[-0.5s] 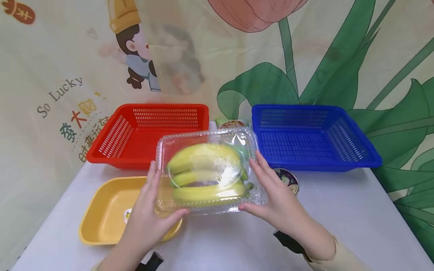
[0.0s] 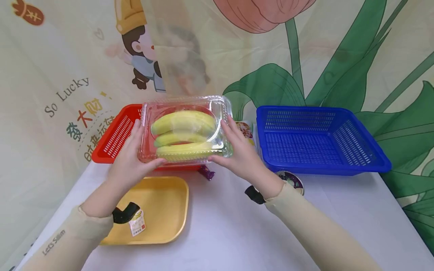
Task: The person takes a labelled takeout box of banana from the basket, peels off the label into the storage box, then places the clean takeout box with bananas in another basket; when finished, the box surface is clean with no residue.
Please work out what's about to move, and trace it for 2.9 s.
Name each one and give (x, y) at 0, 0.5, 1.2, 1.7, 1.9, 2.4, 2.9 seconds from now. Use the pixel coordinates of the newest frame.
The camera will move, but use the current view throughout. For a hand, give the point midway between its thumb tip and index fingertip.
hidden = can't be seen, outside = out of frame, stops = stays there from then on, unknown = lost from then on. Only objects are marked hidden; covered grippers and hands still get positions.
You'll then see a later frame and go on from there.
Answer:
clear plastic takeout box of bananas: (185, 131) (167, 124) (163, 134) (162, 139) stops
left hand: (155, 142) (138, 127) (136, 134) (138, 137) (141, 139) stops
right hand: (214, 139) (188, 127) (179, 134) (178, 139) stops

